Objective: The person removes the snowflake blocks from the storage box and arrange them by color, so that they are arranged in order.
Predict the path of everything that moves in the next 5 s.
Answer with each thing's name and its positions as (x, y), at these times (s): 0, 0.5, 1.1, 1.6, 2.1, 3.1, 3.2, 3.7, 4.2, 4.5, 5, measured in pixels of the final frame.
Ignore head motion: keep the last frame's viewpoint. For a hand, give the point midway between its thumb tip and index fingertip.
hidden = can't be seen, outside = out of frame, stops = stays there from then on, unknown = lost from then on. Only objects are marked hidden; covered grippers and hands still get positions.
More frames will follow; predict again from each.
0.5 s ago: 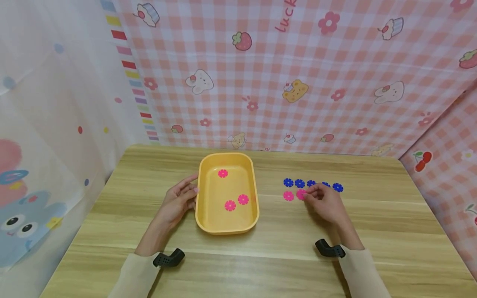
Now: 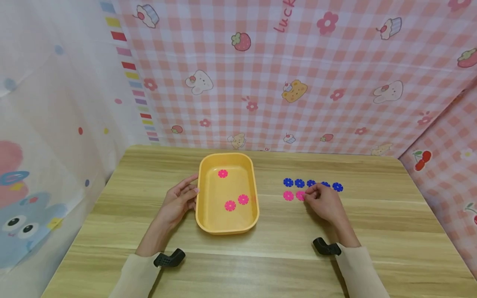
pink snowflake block: (230, 205) (230, 205) (230, 205) (230, 205) (230, 205) (228, 202) (227, 202) (215, 204) stops
right hand: (302, 193) (301, 186) (284, 179) (261, 177) (233, 185) (220, 193) (219, 194) (216, 203) (215, 204) (218, 202) (221, 200)

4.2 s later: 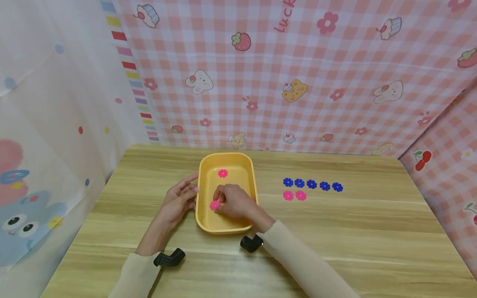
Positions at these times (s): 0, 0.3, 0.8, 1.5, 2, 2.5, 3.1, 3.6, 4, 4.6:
pink snowflake block: (215, 205) (216, 205) (216, 205) (233, 197) (253, 194) (277, 190) (299, 191) (311, 195) stops
right hand: (215, 204) (218, 201) (221, 200) (237, 194) (256, 191) (278, 187) (299, 188) (311, 192) stops

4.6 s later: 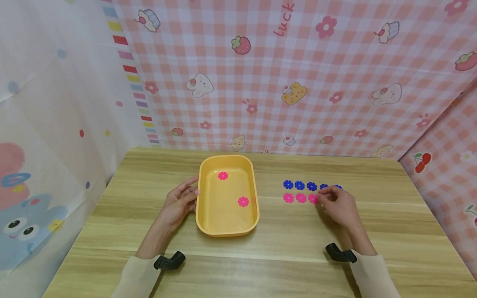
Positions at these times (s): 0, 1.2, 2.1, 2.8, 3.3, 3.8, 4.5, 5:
pink snowflake block: (243, 202) (243, 202) (243, 202) (235, 201) (230, 200) (219, 203) (220, 204) (217, 206)
right hand: (314, 193) (272, 180) (232, 184) (219, 190) (220, 193) (216, 197) (219, 203) (221, 202)

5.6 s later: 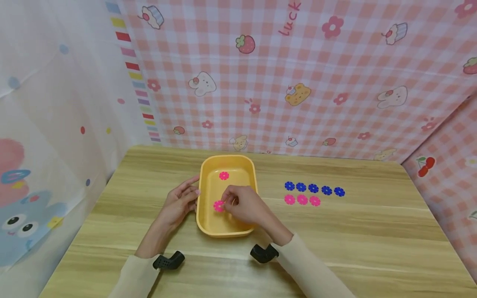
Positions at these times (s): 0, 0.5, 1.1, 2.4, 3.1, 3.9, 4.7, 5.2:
pink snowflake block: (219, 206) (232, 204) (253, 197) (313, 191) (328, 201) stops
right hand: (224, 203) (236, 202) (255, 196) (313, 190) (327, 199) (328, 196) (306, 184) (286, 178)

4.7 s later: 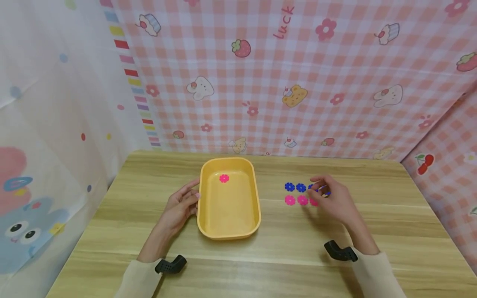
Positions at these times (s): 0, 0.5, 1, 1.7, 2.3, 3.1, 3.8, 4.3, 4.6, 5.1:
pink snowflake block: (224, 178) (224, 178) (224, 178) (224, 178) (224, 178) (220, 184) (217, 191) (216, 192) (215, 193) (219, 192)
right hand: (305, 184) (285, 179) (262, 173) (236, 170) (220, 171) (218, 181) (218, 190) (219, 187) (219, 187) (223, 188)

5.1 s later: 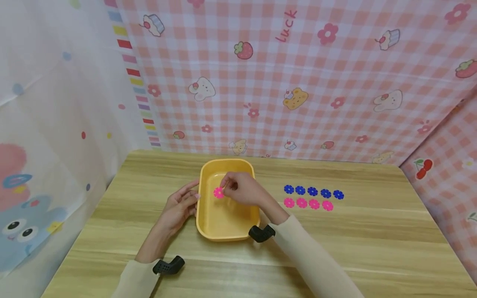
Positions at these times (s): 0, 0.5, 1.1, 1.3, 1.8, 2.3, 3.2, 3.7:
pink snowflake block: (219, 193) (229, 195) (256, 192) (266, 192) (290, 192) (315, 194) (339, 203) (341, 205)
right hand: (223, 189) (233, 192) (258, 190) (267, 190) (291, 191) (315, 192) (337, 200) (340, 204)

